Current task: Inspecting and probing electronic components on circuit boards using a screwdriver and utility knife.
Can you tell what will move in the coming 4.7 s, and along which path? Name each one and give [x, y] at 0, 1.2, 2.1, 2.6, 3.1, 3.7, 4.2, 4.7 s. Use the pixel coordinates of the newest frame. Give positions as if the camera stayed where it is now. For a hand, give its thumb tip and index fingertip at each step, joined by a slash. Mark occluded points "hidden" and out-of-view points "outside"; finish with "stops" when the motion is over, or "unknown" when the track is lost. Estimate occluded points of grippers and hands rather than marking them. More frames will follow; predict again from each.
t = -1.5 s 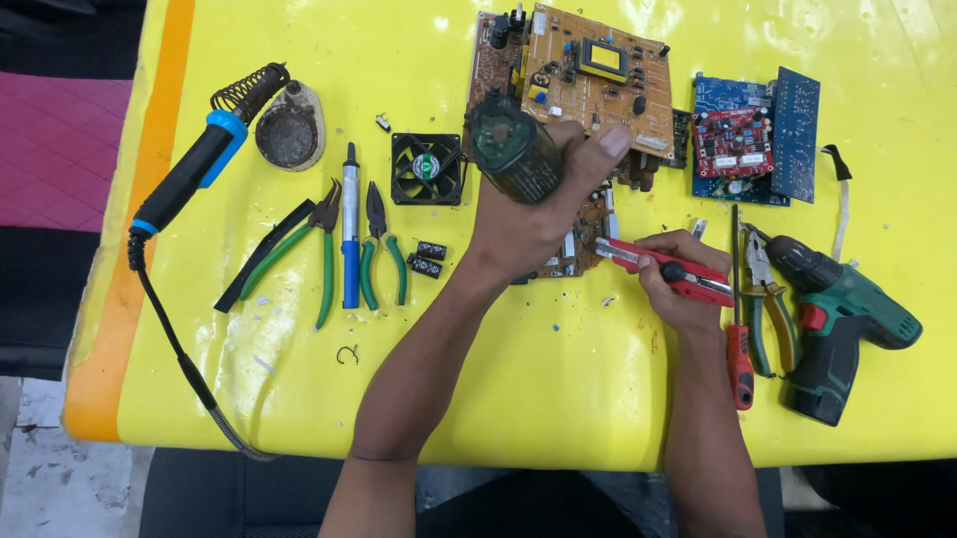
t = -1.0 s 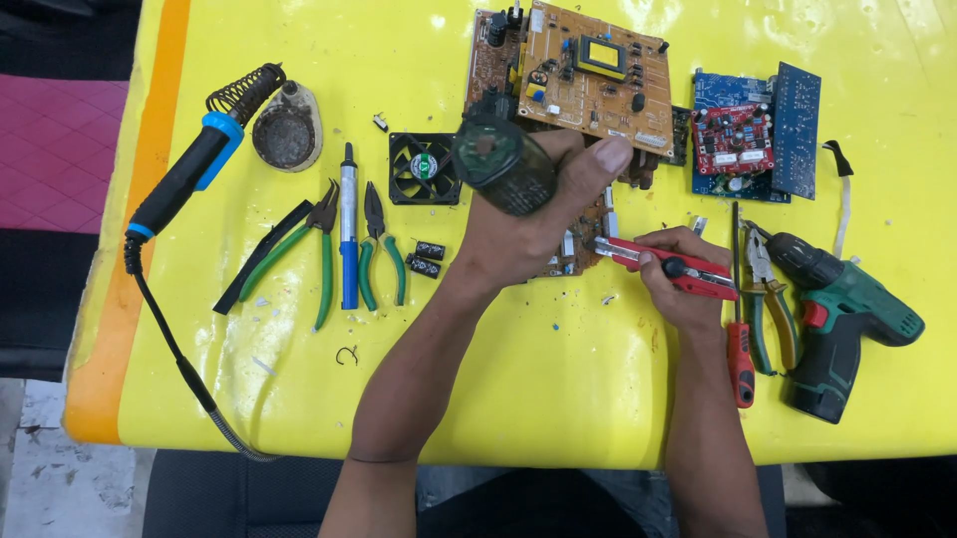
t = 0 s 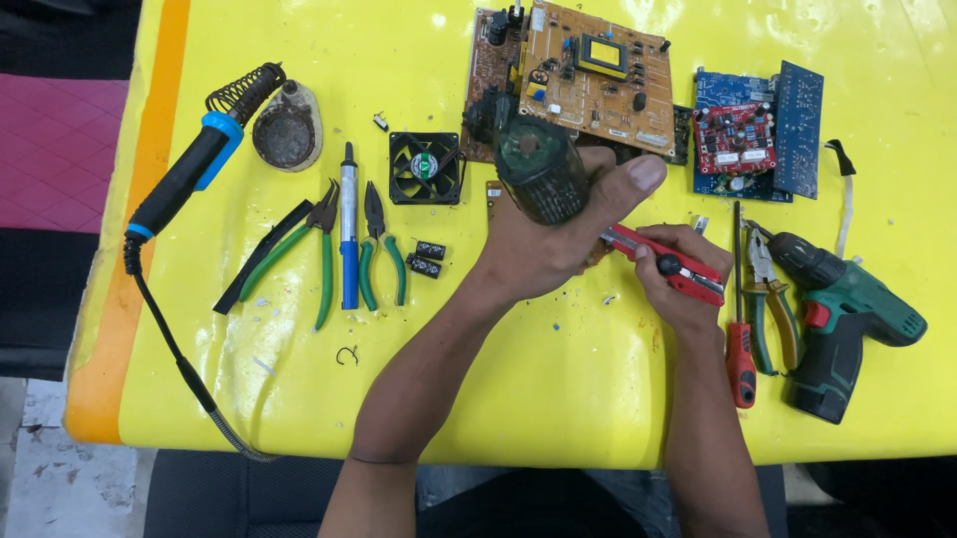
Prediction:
green and black screwdriver: [543, 178] [521, 158] [532, 176] [546, 182] [545, 183] [538, 173] [536, 196] [544, 180]
left hand: [653, 177]/[617, 241] [623, 138]/[597, 205] [628, 144]/[565, 206] [630, 181]/[648, 143] [641, 178]/[648, 169] [637, 151]/[583, 214] [640, 167]/[583, 218] [647, 169]/[582, 220]

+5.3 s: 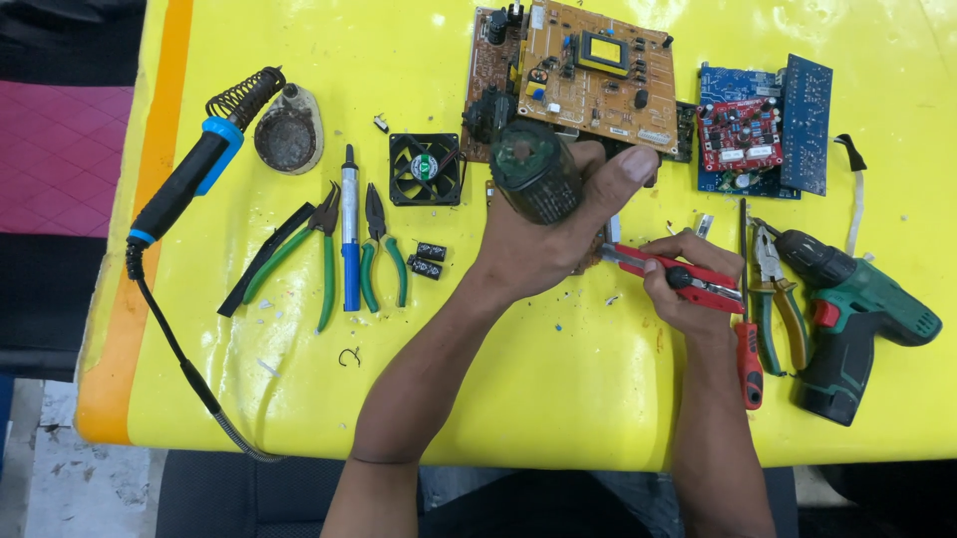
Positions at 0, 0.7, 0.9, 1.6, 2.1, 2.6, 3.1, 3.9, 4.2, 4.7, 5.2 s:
green and black screwdriver: [538, 179] [525, 171] [518, 182] [438, 139] [438, 147] [434, 158] [424, 149] [450, 155] [439, 166] [427, 162] [444, 146]
red utility knife: [673, 275] [653, 264] [656, 266] [643, 258] [648, 256] [640, 258] [630, 236] [634, 241] stops
left hand: [642, 163]/[609, 217] [626, 140]/[563, 203] [620, 143]/[571, 203] [526, 84]/[514, 168] [533, 85]/[522, 175] [522, 84]/[513, 178] [511, 82]/[506, 169] [531, 89]/[531, 173] [517, 89]/[518, 174] [504, 84]/[510, 169] [523, 89]/[523, 168]
right hand: [650, 255]/[645, 251] [635, 246]/[638, 238] [635, 249]/[636, 242] [624, 241]/[627, 227] [625, 237]/[632, 223] [617, 244]/[621, 229] [601, 230]/[614, 209] [608, 233]/[618, 213] stops

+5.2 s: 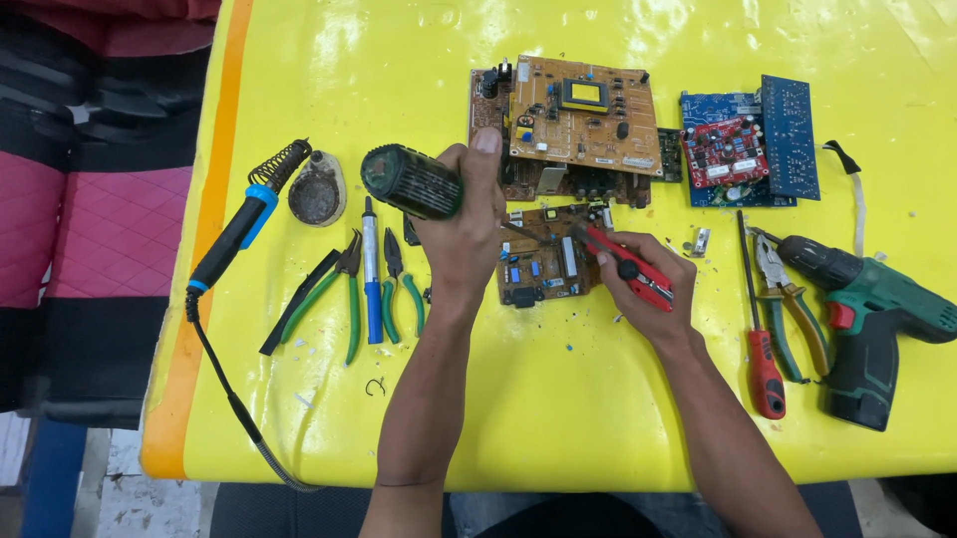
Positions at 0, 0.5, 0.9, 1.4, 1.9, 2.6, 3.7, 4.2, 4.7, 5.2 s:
green and black screwdriver: [431, 190] [428, 196] [442, 198] [439, 199] [425, 193] [370, 322] [430, 440] [457, 457] [483, 473] [453, 513]
red utility knife: [625, 265] [622, 264] [624, 265] [621, 259] [629, 264] [641, 267] [642, 315] stops
left hand: [489, 139]/[500, 201] [484, 137]/[500, 195] [507, 143]/[512, 209] [502, 141]/[507, 208] [489, 136]/[498, 204] [412, 254]/[435, 310] [442, 374]/[471, 408] [471, 393]/[498, 421] [512, 411]/[524, 431] [480, 445]/[491, 470]
right hand: [603, 255]/[608, 239] [598, 257]/[605, 241] [600, 257]/[607, 240] [594, 254]/[603, 235] [605, 255]/[611, 241] [617, 257]/[621, 245] [620, 304]/[626, 288] stops

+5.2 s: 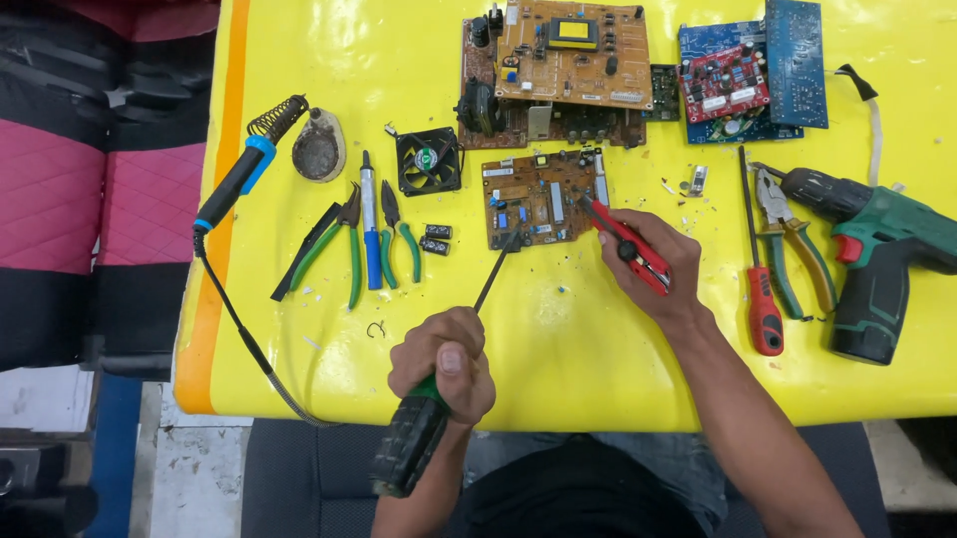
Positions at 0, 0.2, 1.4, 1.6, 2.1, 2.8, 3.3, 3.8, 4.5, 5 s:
green and black screwdriver: [425, 409] [423, 381] [420, 383] [420, 378] [427, 385] [435, 381] [438, 380] [441, 380] [419, 377] [357, 328]
left hand: [449, 349]/[465, 377] [445, 314]/[459, 350] [441, 319]/[456, 358] [439, 313]/[453, 353] [442, 318]/[458, 352] [451, 322]/[468, 351] [455, 324]/[466, 352] [463, 314]/[475, 349] [432, 310]/[458, 345] [369, 254]/[399, 304]

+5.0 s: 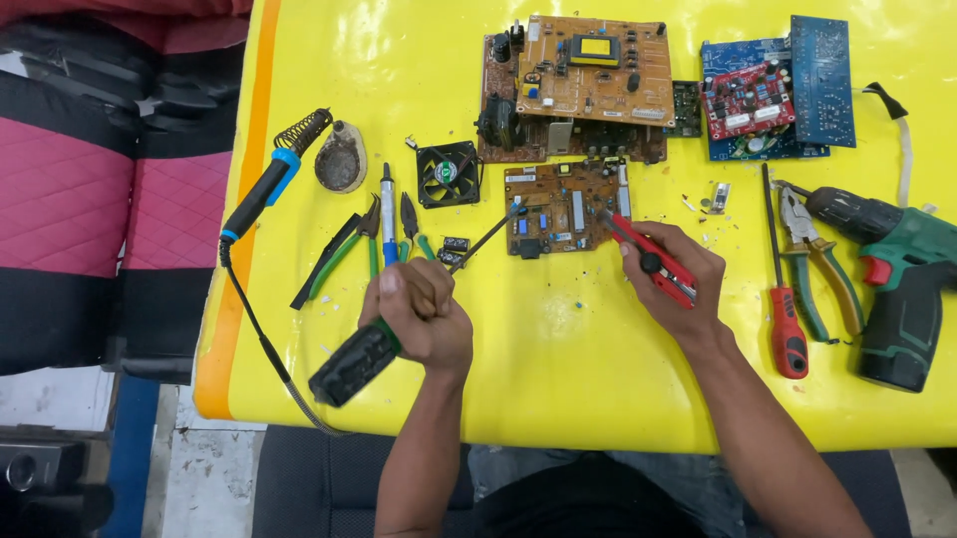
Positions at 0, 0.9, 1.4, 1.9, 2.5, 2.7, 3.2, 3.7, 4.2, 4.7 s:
green and black screwdriver: [377, 344] [411, 324] [409, 384] [439, 403] [433, 342] [433, 341] [472, 301] [497, 287] [486, 296] [448, 300]
red utility knife: [652, 259] [652, 259] [672, 258] [776, 251] [763, 249] [763, 247] [739, 239] stops
left hand: [390, 271]/[419, 320] [424, 252]/[450, 297] [414, 324]/[443, 351] [476, 371]/[452, 376] [481, 347]/[440, 336] [475, 358]/[438, 331] [451, 332]/[437, 314] [546, 337]/[529, 300] [522, 359]/[508, 306] [461, 380]/[480, 340]
right hand: [628, 247]/[634, 233] [626, 250]/[634, 235] [640, 254]/[653, 233] [790, 271]/[754, 232] [784, 283]/[734, 237] [797, 292]/[735, 233] [761, 250]/[720, 234] [770, 272]/[722, 242] [718, 279]/[702, 234] [619, 256]/[612, 225]

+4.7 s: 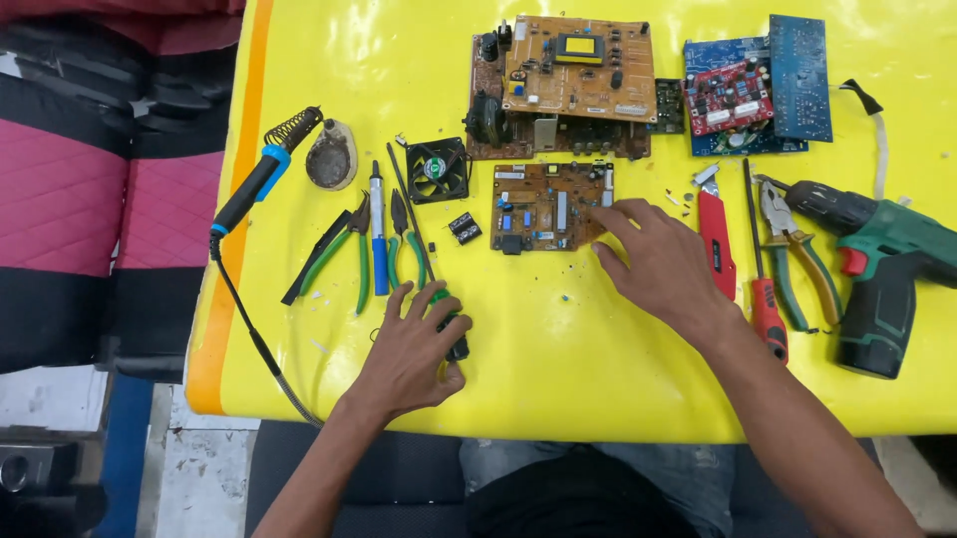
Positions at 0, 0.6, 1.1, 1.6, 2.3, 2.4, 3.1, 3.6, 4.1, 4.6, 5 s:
small brown circuit board: [552, 206] [554, 202] [567, 205] [568, 207] [572, 185] [575, 189] [573, 187] [580, 184] [578, 189] [558, 198] [558, 197]
left hand: [448, 369]/[467, 329] [508, 246]/[488, 208] [508, 235]/[500, 214] [548, 208]/[503, 184] [534, 196]/[525, 177] [534, 195]/[530, 184] [545, 177]/[507, 160] [557, 171]/[520, 143] [550, 170]/[521, 146] [522, 171]/[500, 152] [522, 176]/[506, 168]
right hand: [601, 245]/[595, 215] [598, 209]/[614, 180] [617, 209]/[628, 186] [629, 199]/[637, 175] [657, 181]/[663, 163] [655, 179]/[669, 150] [641, 156]/[636, 122] [652, 155]/[648, 110] [647, 162]/[643, 125] [626, 170]/[617, 138] [630, 158]/[617, 131]

